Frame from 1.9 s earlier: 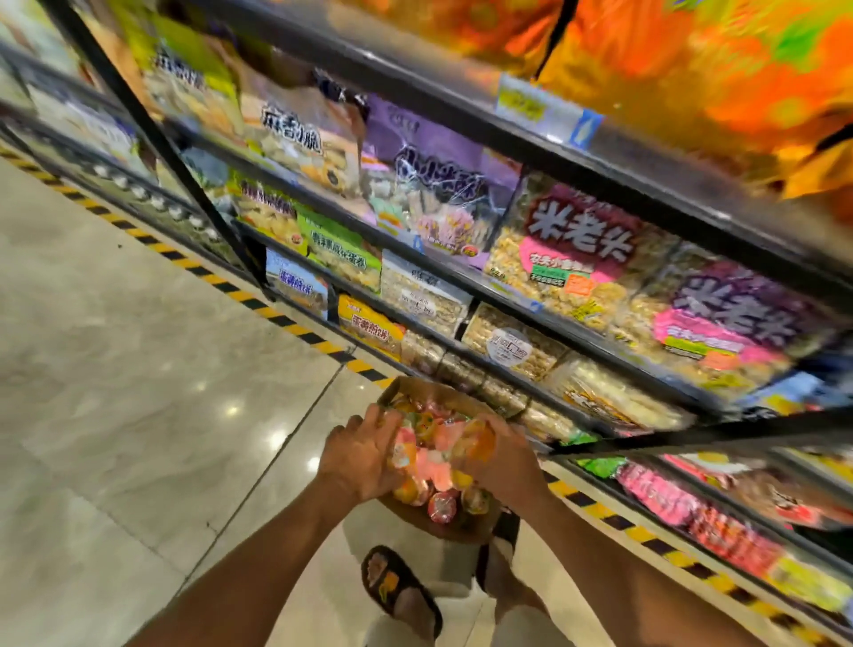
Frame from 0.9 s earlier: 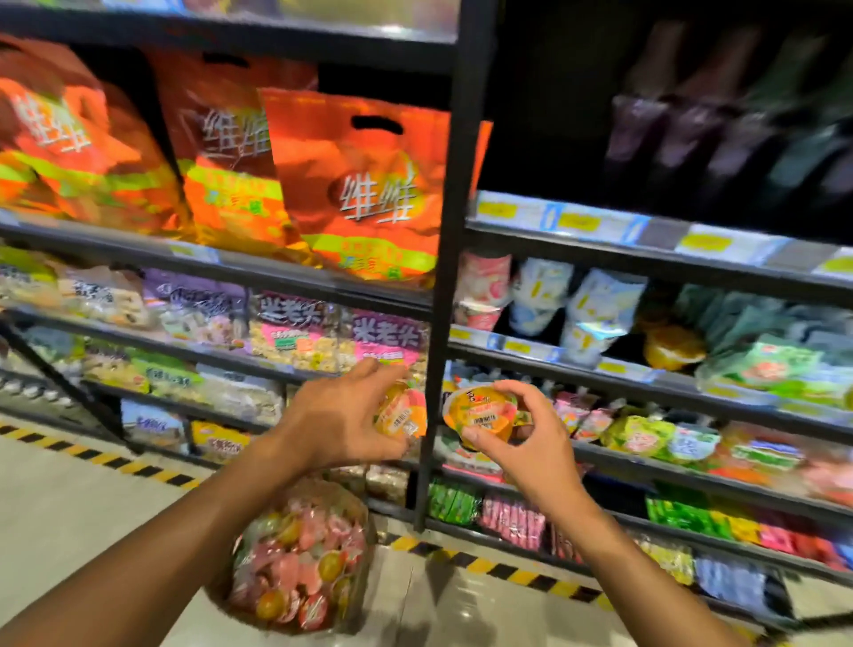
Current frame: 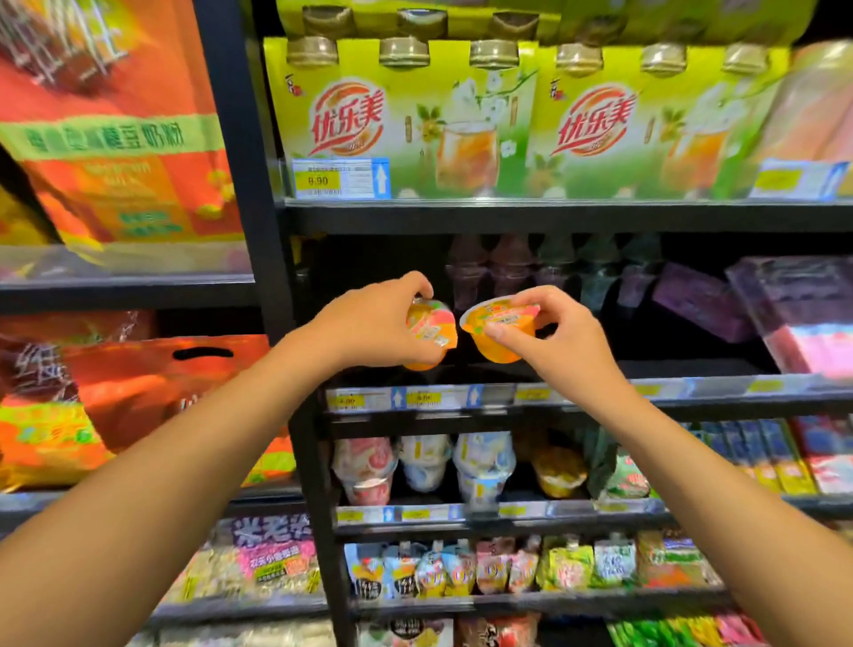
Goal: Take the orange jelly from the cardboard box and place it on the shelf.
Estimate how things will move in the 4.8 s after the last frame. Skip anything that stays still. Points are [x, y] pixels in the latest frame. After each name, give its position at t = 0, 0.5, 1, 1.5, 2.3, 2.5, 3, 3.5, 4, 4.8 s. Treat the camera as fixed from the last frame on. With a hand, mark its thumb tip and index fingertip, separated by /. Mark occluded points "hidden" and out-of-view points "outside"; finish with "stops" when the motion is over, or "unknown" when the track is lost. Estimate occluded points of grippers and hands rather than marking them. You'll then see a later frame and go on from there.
orange jelly cup: [429, 331] [405, 342] [393, 333] [380, 301] [379, 293] stops
orange jelly cup: [498, 328] [461, 336] [462, 338] [446, 324] [411, 297] stops
left hand: [441, 353]/[432, 298] [430, 350]/[406, 336] [426, 350]/[406, 349] [404, 318]/[379, 304] [399, 324]/[400, 280] [402, 317]/[393, 283] [406, 322]/[397, 279] [397, 325]/[385, 280] [410, 347]/[400, 307] outside
right hand: [490, 330]/[511, 311] [461, 336]/[479, 324] [478, 357]/[477, 341] [459, 363]/[450, 308] [401, 332]/[410, 285] [397, 329]/[408, 284] [396, 328]/[408, 282] [410, 326]/[407, 280] [428, 349]/[448, 335] outside/[132, 646]

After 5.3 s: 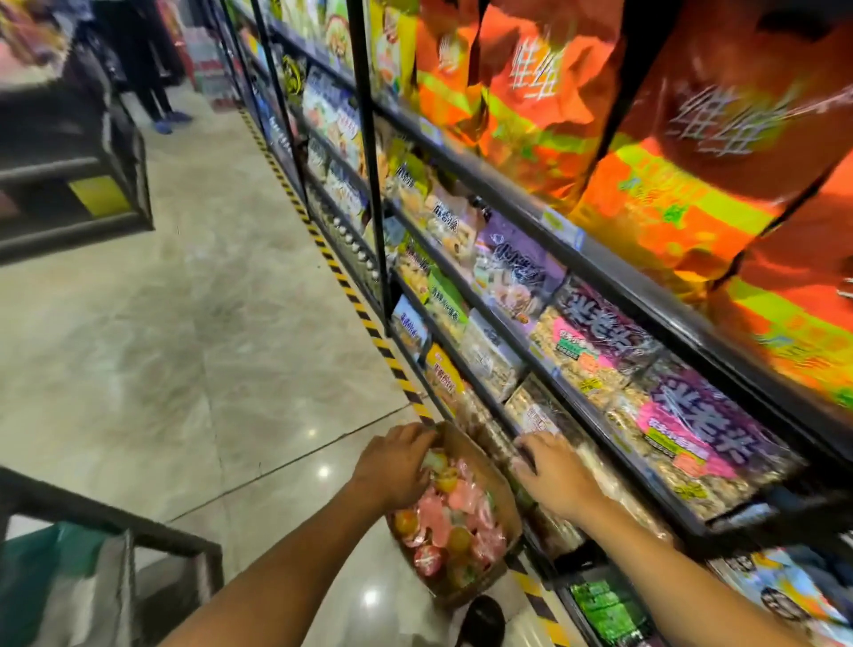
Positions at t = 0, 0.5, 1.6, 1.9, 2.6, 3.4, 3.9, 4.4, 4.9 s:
yellow-orange jelly cup: [460, 540] [460, 540] [460, 540] [456, 539] [454, 518] [514, 487] [719, 643] outside hidden
orange jelly cup: [405, 522] [405, 522] [414, 518] [416, 517] [403, 505] [423, 470] [553, 537] outside outside
left hand: [435, 473]/[435, 434] [420, 517]/[418, 494] unknown
right hand: [510, 461]/[514, 441] [475, 498]/[483, 494] [464, 544]/[465, 538] [464, 551]/[460, 528] [454, 526]/[455, 500] [494, 499]/[528, 472] outside/[753, 627] outside unknown

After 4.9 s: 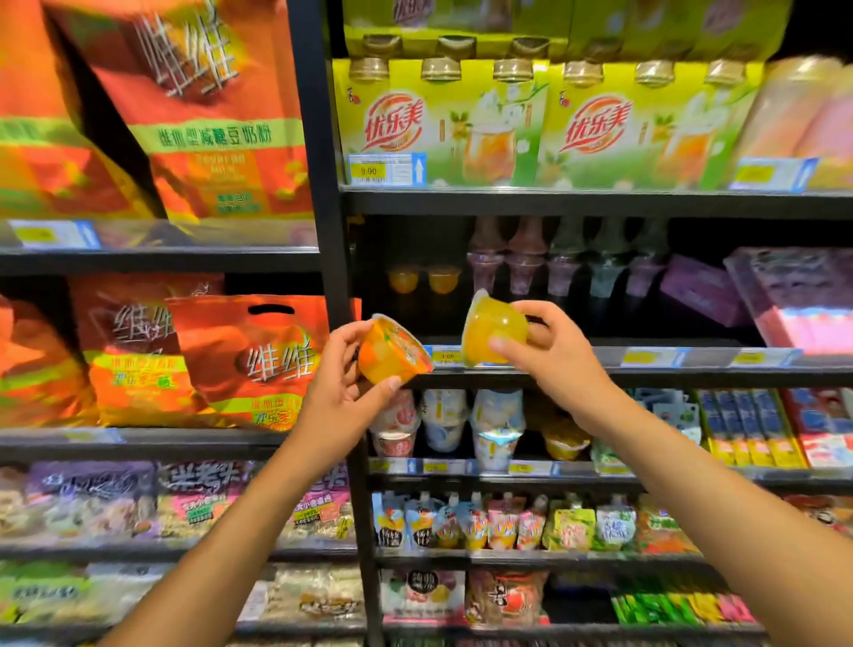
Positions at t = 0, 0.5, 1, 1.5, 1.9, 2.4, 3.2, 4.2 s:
yellow-orange jelly cup: [493, 330] [473, 291] [418, 258] [402, 254] stops
orange jelly cup: [393, 352] [372, 331] [380, 326] [388, 321] [403, 313] [463, 273] [466, 261] [441, 253]
left hand: [396, 385]/[378, 331] [377, 359]/[357, 312] [388, 349]/[361, 305] [392, 345]/[366, 308] [411, 336]/[390, 295] [470, 281]/[448, 250] [478, 298]/[441, 272] [478, 367]/[459, 323]
right hand: [490, 342]/[506, 310] [475, 284]/[464, 291] [412, 258]/[422, 250] [396, 255]/[411, 242] [402, 252]/[414, 242] [481, 260]/[467, 247] [461, 284]/[471, 256] [433, 267]/[445, 247]

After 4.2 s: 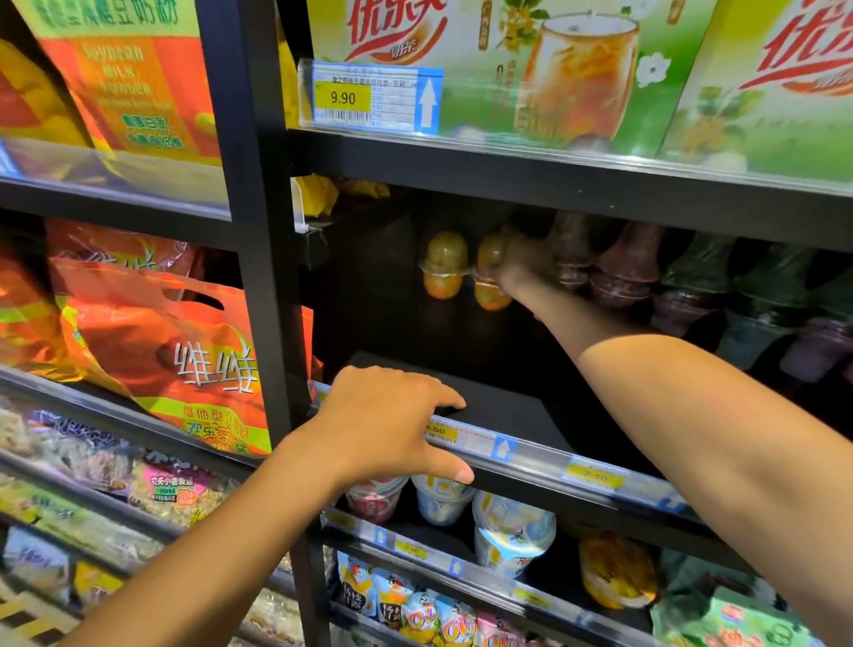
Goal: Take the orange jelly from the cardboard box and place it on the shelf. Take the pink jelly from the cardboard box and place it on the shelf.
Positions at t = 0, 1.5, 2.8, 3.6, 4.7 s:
left hand: [481, 459]/[476, 371] [390, 493]/[398, 414] outside outside outside
right hand: [480, 271]/[504, 247] [430, 355]/[425, 332] outside outside outside

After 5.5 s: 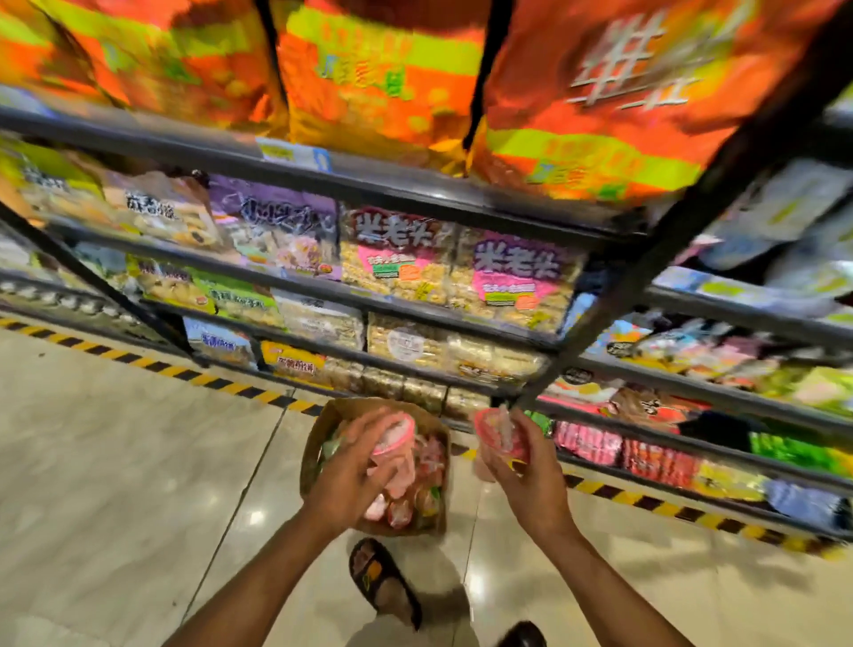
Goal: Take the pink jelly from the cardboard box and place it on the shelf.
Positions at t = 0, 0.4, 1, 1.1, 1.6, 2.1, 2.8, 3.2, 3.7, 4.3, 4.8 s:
pink cone-shaped jelly cup: [393, 447] [628, 494] outside outside outside outside outside outside outside outside outside
pink cone-shaped jelly cup: [497, 438] [743, 512] outside outside outside outside outside outside outside outside outside
left hand: [406, 459]/[410, 418] [639, 508]/[657, 462] outside outside outside outside outside outside outside outside outside
right hand: [496, 456]/[520, 418] [733, 536]/[780, 486] outside outside outside outside outside outside outside outside outside

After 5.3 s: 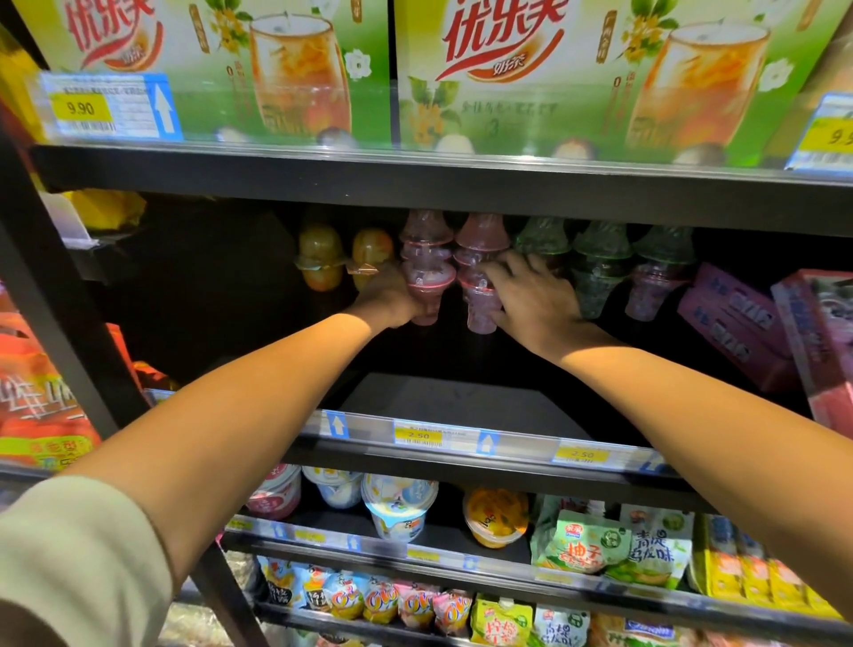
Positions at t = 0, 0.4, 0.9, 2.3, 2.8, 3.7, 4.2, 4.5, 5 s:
left hand: [439, 309]/[427, 291] [431, 311]/[422, 281] [432, 323]/[408, 276] outside outside outside outside outside outside
right hand: [497, 317]/[488, 268] [495, 317]/[488, 269] [493, 318]/[486, 266] outside outside outside outside outside outside

